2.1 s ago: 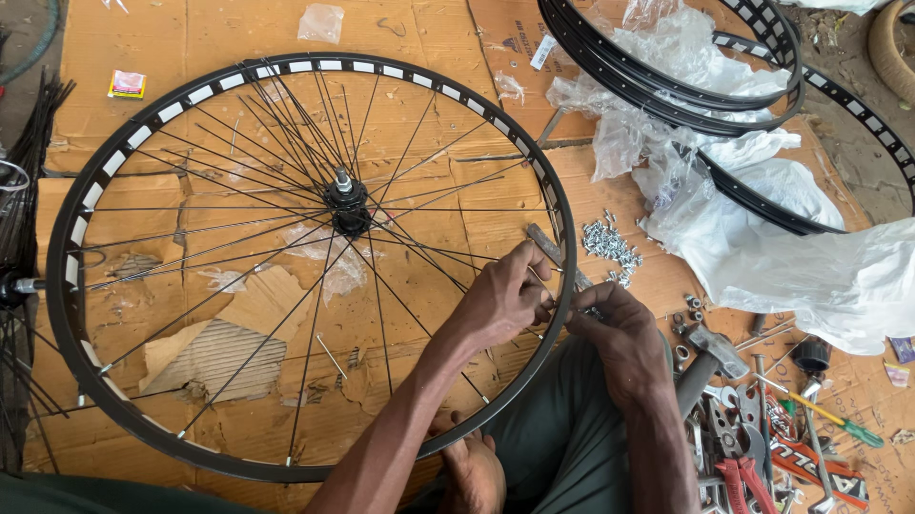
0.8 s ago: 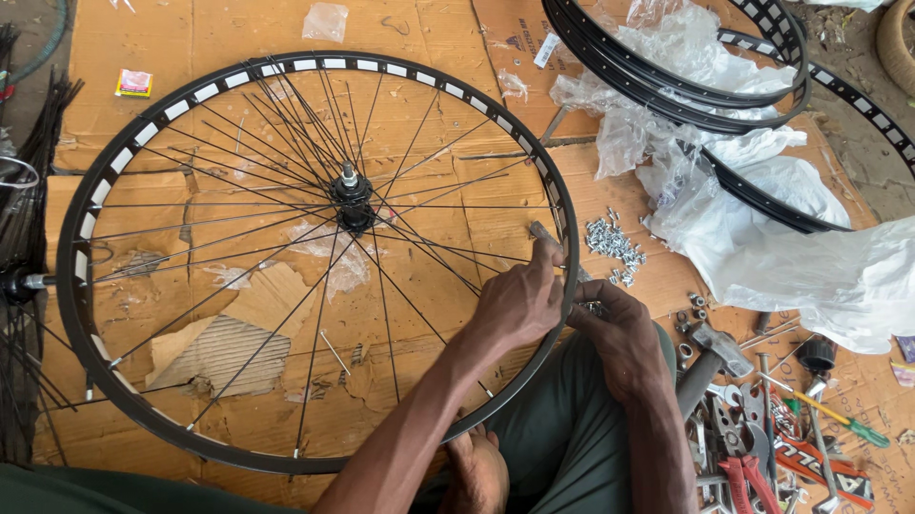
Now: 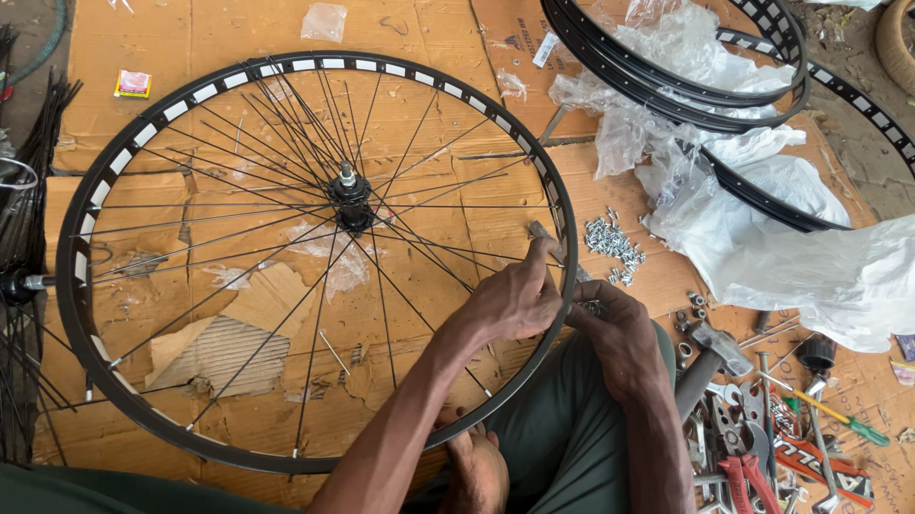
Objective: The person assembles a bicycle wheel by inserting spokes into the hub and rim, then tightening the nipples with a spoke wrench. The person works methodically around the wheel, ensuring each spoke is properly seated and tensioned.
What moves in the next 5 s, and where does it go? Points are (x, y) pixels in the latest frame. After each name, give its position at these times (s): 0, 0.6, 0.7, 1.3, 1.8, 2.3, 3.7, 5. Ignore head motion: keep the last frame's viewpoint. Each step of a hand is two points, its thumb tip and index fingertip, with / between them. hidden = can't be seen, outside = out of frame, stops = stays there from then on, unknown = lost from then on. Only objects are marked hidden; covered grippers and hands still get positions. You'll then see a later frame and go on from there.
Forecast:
handful of silver spoke nipples: (592, 307) (610, 332) (611, 338) (600, 327) (591, 319) (588, 318) hidden hidden
left hand: (556, 298)/(549, 263) (550, 370)/(520, 344) (534, 376)/(522, 343) (535, 303)/(531, 294) (539, 289)/(539, 275) (541, 295)/(540, 281) (542, 283)/(531, 253) (329, 228)/(322, 245)
right hand: (564, 311)/(562, 303) (624, 290)/(601, 293) (618, 287)/(604, 301) (580, 318)/(575, 301) (569, 320)/(570, 313) (562, 319)/(569, 307) (562, 316)/(560, 311) (568, 305)/(561, 300)

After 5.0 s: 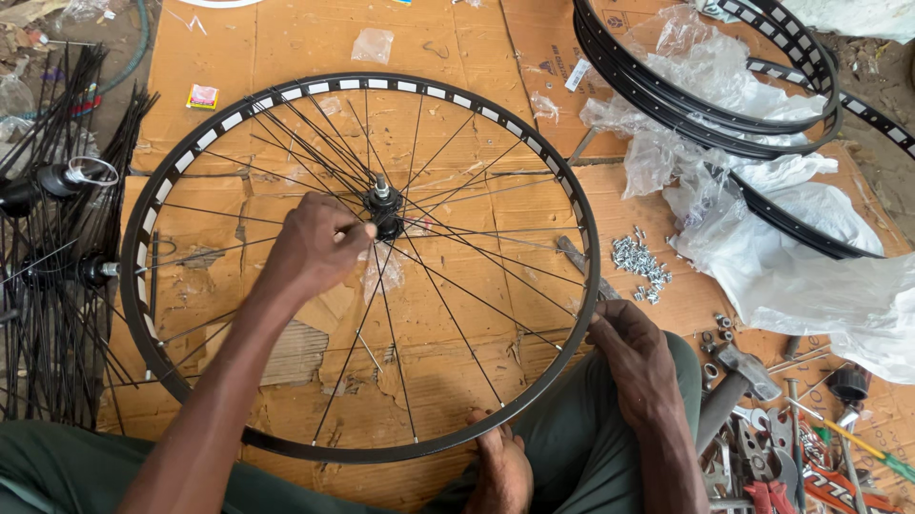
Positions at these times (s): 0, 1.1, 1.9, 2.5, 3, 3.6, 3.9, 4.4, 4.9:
black spoked bicycle wheel: (363, 260) (364, 261) (368, 262) (373, 268) (385, 273) (364, 271) (357, 271) stops
left hand: (366, 234)/(358, 250) (383, 274)/(369, 251) (356, 195)/(378, 211) (356, 206)/(379, 204) (363, 200)/(379, 199) (384, 211)/(394, 220) (473, 266)/(452, 252) (495, 290)/(478, 270) (558, 338)/(555, 325)
right hand: (593, 318)/(585, 314) (609, 317)/(601, 308) (556, 383)/(555, 408) (595, 342)/(603, 358) (620, 372)/(631, 386) (590, 349)/(588, 361) (627, 333)/(621, 339) (610, 354)/(604, 341) (581, 365)/(589, 360)

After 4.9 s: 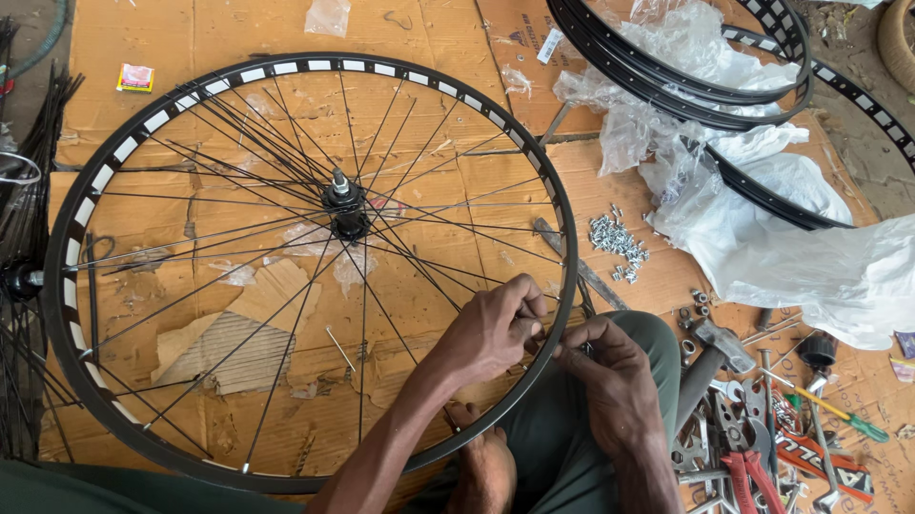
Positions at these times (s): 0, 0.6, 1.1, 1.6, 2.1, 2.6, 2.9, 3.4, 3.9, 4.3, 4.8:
black spoked bicycle wheel: (316, 266) (315, 265) (318, 265) (321, 266) (318, 264) (327, 246) (308, 248) (312, 249) stops
left hand: (537, 324)/(534, 311) (538, 324)/(529, 310) (552, 318)/(552, 288) (542, 319)/(537, 286) (542, 309)/(532, 299) (558, 328)/(549, 309) (519, 291)/(510, 293) (533, 298)/(532, 288) (534, 299)/(539, 287) stops
right hand: (562, 349)/(569, 344) (554, 344)/(559, 339) (555, 344)/(552, 336) (586, 345)/(585, 327) (598, 331)/(589, 320) (598, 324)/(591, 324) (597, 332)/(591, 316) (583, 317)/(575, 329) (585, 317)/(571, 320) (584, 320)/(584, 308) (574, 322)/(567, 310)

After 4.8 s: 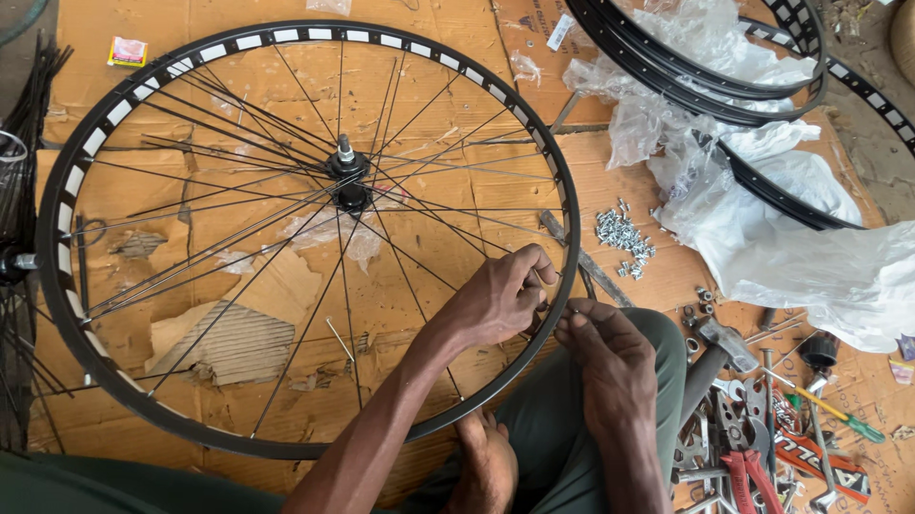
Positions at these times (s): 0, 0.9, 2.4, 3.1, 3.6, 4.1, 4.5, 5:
black spoked bicycle wheel: (315, 234) (314, 235) (316, 232) (316, 230) (326, 233) (331, 235) (335, 235) (339, 235)
left hand: (537, 293)/(543, 278) (537, 295)/(539, 278) (541, 294)/(532, 249) (544, 299)/(543, 254) (410, 225)/(402, 191) (319, 189)/(322, 179) (312, 180)/(314, 168) (339, 235)/(319, 199)
right hand: (577, 317)/(570, 305) (558, 323)/(560, 320) (549, 318)/(547, 310) (548, 318)/(546, 312) (560, 317)/(552, 327) (557, 318)/(535, 335) stops

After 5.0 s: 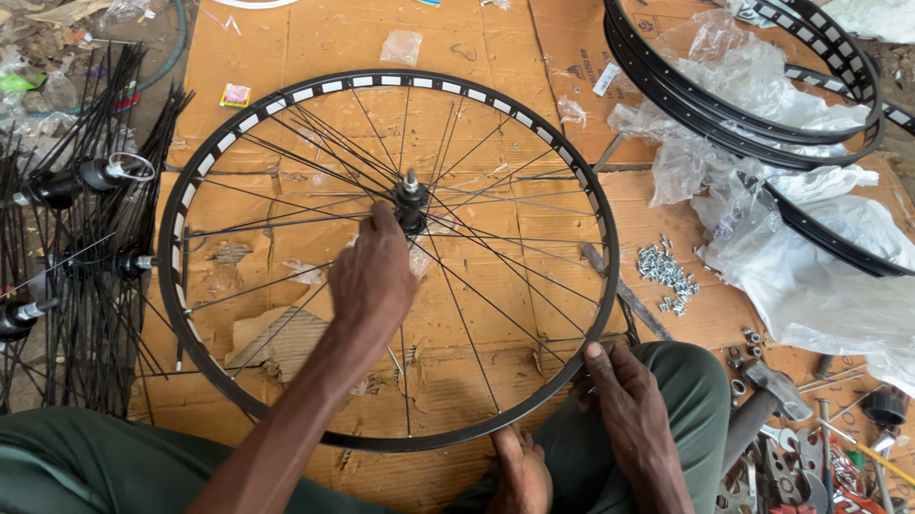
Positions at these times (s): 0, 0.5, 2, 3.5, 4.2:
black spoked bicycle wheel: (392, 256) (392, 258) (385, 263) (369, 263) (370, 261)
handful of silver spoke nipples: hidden hidden (616, 373) (618, 351) hidden
left hand: (392, 256)/(377, 222) (393, 183)/(416, 198) (389, 230)/(399, 234) (567, 328)/(564, 308) (578, 328)/(575, 302)
right hand: (594, 345)/(576, 369) (549, 377)/(552, 426) (621, 335)/(610, 336) (589, 351)/(596, 343) (582, 349)/(581, 338)

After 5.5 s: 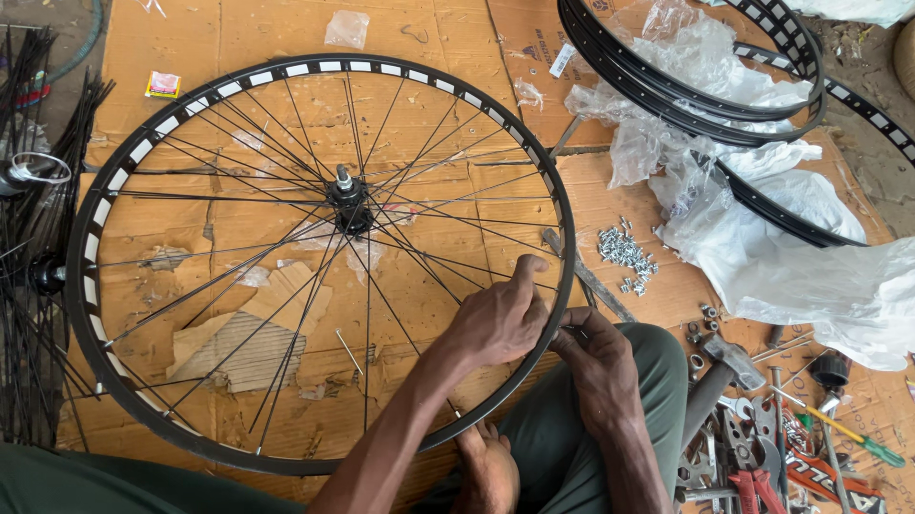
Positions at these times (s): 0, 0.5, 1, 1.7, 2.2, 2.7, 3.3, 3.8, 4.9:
left hand: (544, 310)/(538, 267) (539, 311)/(539, 271) (544, 288)/(537, 274) (542, 319)/(537, 315) (531, 316)/(541, 303) (536, 322)/(537, 307) (531, 324)/(529, 311) (540, 320)/(534, 295) (537, 320)/(529, 266)
right hand: (549, 333)/(548, 325) (581, 324)/(577, 316) (591, 318)/(577, 310) (571, 331)/(565, 319) (551, 347)/(558, 342) (551, 348)/(555, 347) (548, 343)/(554, 335) (543, 345)/(541, 335) (543, 338)/(541, 334)

